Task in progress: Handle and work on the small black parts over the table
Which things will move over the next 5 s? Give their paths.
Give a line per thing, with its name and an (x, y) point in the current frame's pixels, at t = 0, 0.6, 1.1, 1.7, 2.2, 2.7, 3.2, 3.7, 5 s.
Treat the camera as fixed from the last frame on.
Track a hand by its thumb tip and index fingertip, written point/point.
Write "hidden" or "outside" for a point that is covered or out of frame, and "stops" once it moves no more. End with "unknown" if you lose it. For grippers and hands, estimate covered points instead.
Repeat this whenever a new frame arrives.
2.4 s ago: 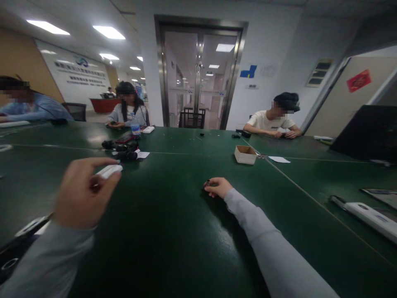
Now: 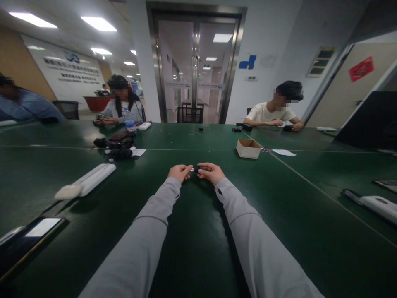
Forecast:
left hand: (192, 165)/(190, 174) (193, 166)/(190, 174) (194, 168)/(192, 168) (193, 165)/(192, 166) (194, 171)/(192, 165) (192, 167)/(188, 164) (193, 170)/(185, 162) (193, 169)/(188, 164) (193, 170)/(191, 164)

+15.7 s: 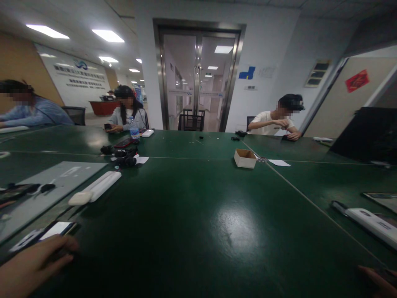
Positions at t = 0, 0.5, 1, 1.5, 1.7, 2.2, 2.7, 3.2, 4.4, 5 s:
small black part with metal insert: hidden (173, 192) (192, 177) (192, 175) (195, 176) stops

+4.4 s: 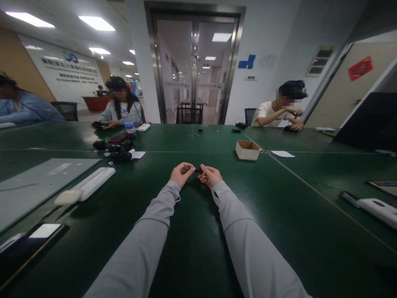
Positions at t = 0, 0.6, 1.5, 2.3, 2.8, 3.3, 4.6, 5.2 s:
small black part with metal insert: (198, 170) (196, 170) (192, 171) (190, 172) (191, 172) (192, 172) (200, 177) (199, 173)
left hand: (195, 170)/(193, 167) (193, 168)/(191, 173) (188, 164)/(185, 178) (185, 167)/(186, 177) (186, 167)/(186, 178) (187, 166)/(187, 178) (198, 173)/(194, 184) (198, 170)/(196, 179)
right hand: (200, 163)/(201, 171) (197, 167)/(198, 168) (195, 173)/(195, 167) (195, 173)/(195, 169) (195, 176)/(195, 167) (195, 174)/(195, 168) (201, 172)/(202, 174) (202, 175)/(203, 170)

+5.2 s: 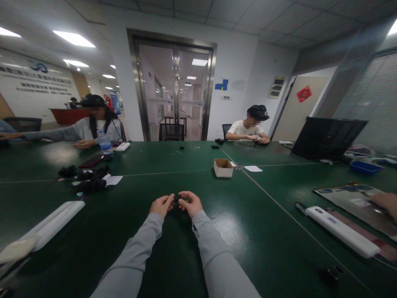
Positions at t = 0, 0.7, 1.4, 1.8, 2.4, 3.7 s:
left hand: (174, 195)/(174, 203) (175, 199)/(175, 199) (173, 192)/(171, 206) (175, 189)/(173, 197) (175, 193)/(176, 191) (173, 188)/(172, 200)
right hand: (178, 201)/(180, 194) (181, 197)/(182, 194) (178, 201)/(179, 193) (180, 193)/(181, 188) stops

